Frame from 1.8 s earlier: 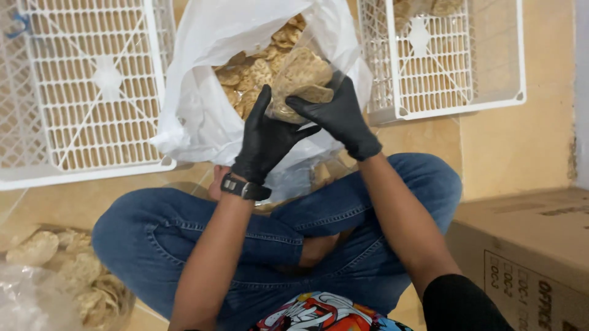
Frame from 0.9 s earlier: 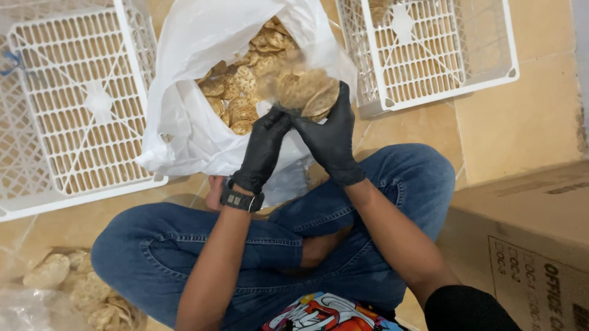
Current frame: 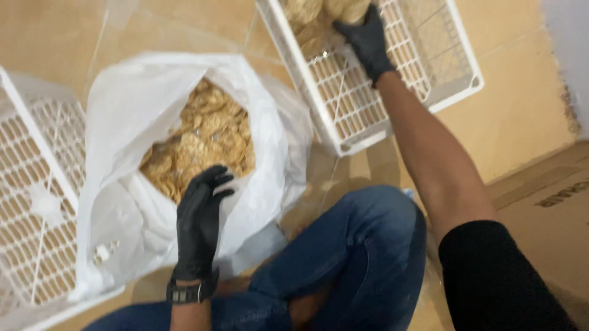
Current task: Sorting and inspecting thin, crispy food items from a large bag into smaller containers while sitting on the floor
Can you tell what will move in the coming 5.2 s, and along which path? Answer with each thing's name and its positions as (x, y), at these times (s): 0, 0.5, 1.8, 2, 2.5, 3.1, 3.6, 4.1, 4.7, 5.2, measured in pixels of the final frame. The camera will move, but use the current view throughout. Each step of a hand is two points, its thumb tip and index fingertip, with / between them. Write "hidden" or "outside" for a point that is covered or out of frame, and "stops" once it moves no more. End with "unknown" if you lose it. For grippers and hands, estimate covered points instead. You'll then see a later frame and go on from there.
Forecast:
clear pouch filled with chips: (348, 9) (340, 3) hidden hidden hidden hidden hidden outside stops
small clear plastic pouch: hidden hidden hidden hidden (251, 225) (267, 226) (244, 215) (227, 224) (211, 220) (226, 223)
left hand: (207, 188)/(217, 168) (210, 179)/(222, 164) (179, 194)/(189, 178) (161, 235)/(178, 228) (187, 212)/(186, 219) (176, 218)/(171, 226) (175, 268)/(205, 228) (203, 237)/(212, 238) (196, 212)/(200, 225) (200, 229)/(213, 218)

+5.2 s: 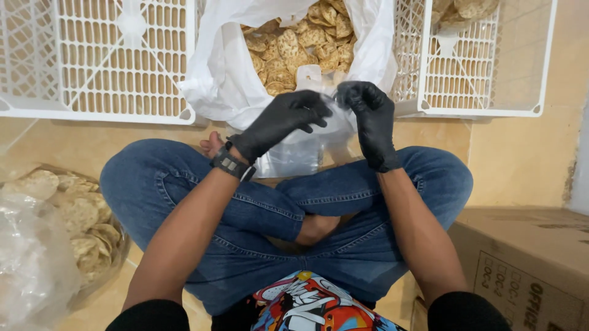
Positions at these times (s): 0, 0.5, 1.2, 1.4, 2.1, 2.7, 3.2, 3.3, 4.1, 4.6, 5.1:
small clear plastic pouch: (335, 118) (336, 114) (291, 61) (279, 51) (296, 61) (301, 64) (309, 62) (310, 66) (309, 75) (313, 73) (326, 69)
round tan chip: hidden hidden hidden hidden hidden (329, 14) outside (348, 7) (313, 64) (322, 59) (334, 52)
left hand: (326, 105)/(327, 108) (323, 108)/(322, 115) (294, 80)/(275, 81) (286, 65)/(274, 74) (293, 64)/(289, 60) (300, 68)/(291, 68) (302, 74)/(291, 70) (298, 76)/(289, 75) (305, 82)/(295, 76) (315, 83)/(309, 68) (305, 86)/(314, 59)
right hand: (344, 89)/(343, 91) (348, 91)/(356, 89) (331, 36)/(343, 24) (330, 30)/(343, 16) (329, 6)/outside (325, 18)/(336, 12) outside outside (327, 58)/(323, 54) (335, 48)/(325, 49) (361, 43)/(350, 49)

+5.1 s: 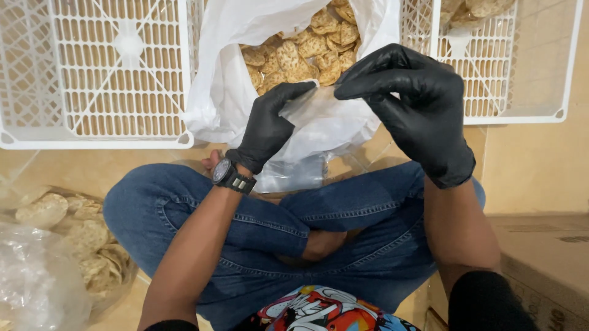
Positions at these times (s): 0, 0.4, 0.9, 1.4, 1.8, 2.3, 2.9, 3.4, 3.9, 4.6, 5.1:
small clear plastic pouch: (322, 99) (315, 97) (311, 106) (309, 80) (315, 94) (313, 87) (312, 85) (311, 89) (310, 88) (302, 107) (309, 111)
round tan chip: hidden hidden (337, 84) (392, 27) (355, 59) (352, 66) (338, 71) (314, 81) (314, 84) hidden hidden
left hand: (304, 110)/(312, 82) (308, 97)/(313, 89) (305, 102)/(300, 97) (298, 91)/(302, 90) (303, 96)/(303, 93) (309, 101)/(289, 103) (308, 101)/(292, 103) (303, 97)/(295, 97) (289, 92)/(300, 73) (312, 120)/(317, 102) (300, 107)/(312, 93)
right hand: (356, 82)/(343, 91) (347, 73)/(332, 70) (345, 87)/(336, 78) (409, 12)/(424, 24) (377, 43)/(396, 57) (380, 55)/(393, 67) (355, 60)/(373, 77) (327, 75)/(334, 79) (330, 78)/(333, 77) (307, 122)/(301, 117) (418, 35)/(410, 6)

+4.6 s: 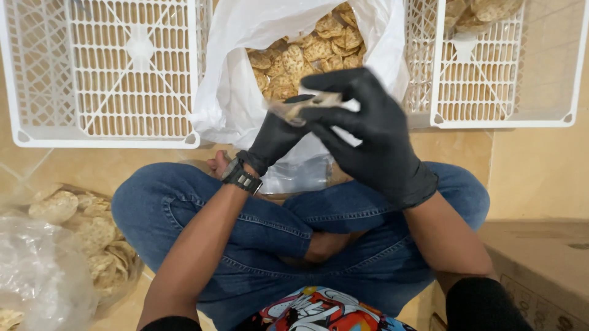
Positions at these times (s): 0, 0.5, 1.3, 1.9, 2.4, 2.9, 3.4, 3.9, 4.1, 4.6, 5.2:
small clear plastic pouch: (302, 109) (310, 112) (313, 114) (308, 90) (303, 101) (308, 89) (309, 66) (302, 59) (288, 74) (284, 79) (265, 85)
round tan chip: hidden hidden (314, 50) (340, 28) (317, 98) (305, 92) hidden hidden hidden hidden hidden
left hand: (314, 122)/(318, 104) (301, 109)/(312, 96) (297, 106)/(302, 90) (296, 103)/(297, 90) (290, 102)/(295, 93) (290, 104)/(297, 95) (302, 107)/(294, 90) (289, 102)/(288, 94) (262, 76)/(278, 51) (274, 90)/(274, 73) (220, 74)/(252, 69)
right hand: (306, 122)/(299, 118) (415, 37)/(406, 9) (310, 57)/(314, 46) (356, 32)/(352, 24) (349, 83)/(327, 85) (334, 91)/(317, 82) (331, 58)/(323, 60) (326, 52)/(321, 51) (328, 59)/(321, 60) (339, 57)/(329, 49) (323, 62)/(316, 58)

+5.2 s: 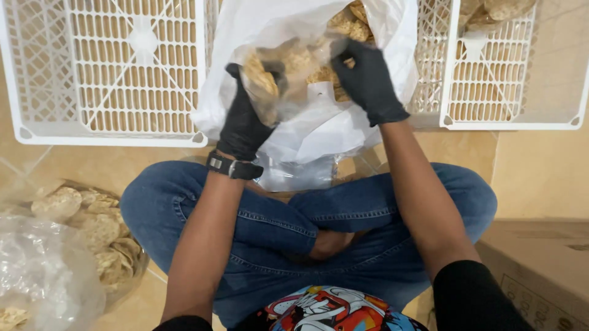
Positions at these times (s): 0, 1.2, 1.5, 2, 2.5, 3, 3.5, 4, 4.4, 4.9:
small clear plastic pouch: (278, 78) (289, 105) (292, 102) (300, 93) (299, 99) (289, 107) (278, 124) (297, 123) (266, 102) (279, 99)
round tan chip: hidden (398, 35) (322, 123) (332, 118) (295, 115) hidden hidden hidden hidden hidden
left hand: (232, 66)/(265, 62) (271, 83)/(276, 64) (265, 70)/(273, 62) (267, 71)/(274, 58) (274, 77)/(283, 61) (271, 76)/(281, 76) (260, 66)/(278, 77) (267, 69)/(279, 74) (240, 74)/(255, 64) (246, 66)/(251, 50)
right hand: (336, 56)/(329, 51) (418, 25)/(431, 32) (344, 111)/(354, 120) (322, 129)/(330, 138) (297, 111)/(304, 105) (399, 64)/(373, 74) (296, 60)/(307, 58) (293, 63)/(307, 59) (308, 71)/(312, 62) (291, 70)/(296, 70)

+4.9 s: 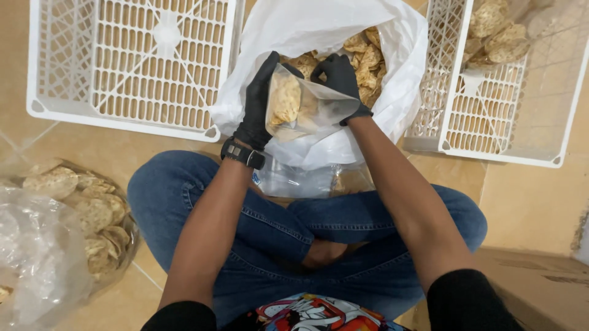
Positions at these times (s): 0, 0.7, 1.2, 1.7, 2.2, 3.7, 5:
small clear plastic pouch: (299, 104) (322, 94) (328, 100) (311, 97) (316, 94) (300, 127) (306, 116)
round tan chip: hidden (388, 69) (330, 153) (328, 84) hidden hidden hidden
left hand: (273, 68)/(279, 54) (282, 64)/(291, 55) (290, 77)/(300, 57) (284, 67)/(297, 57) (287, 67)/(324, 67) (284, 67)/(303, 76) (281, 71)/(291, 78)
right hand: (309, 80)/(313, 80) (402, 78)/(404, 83) (345, 151)/(365, 156) (328, 116)/(315, 109) (316, 120)/(312, 108) (334, 76)/(344, 69) (322, 114)/(317, 113)

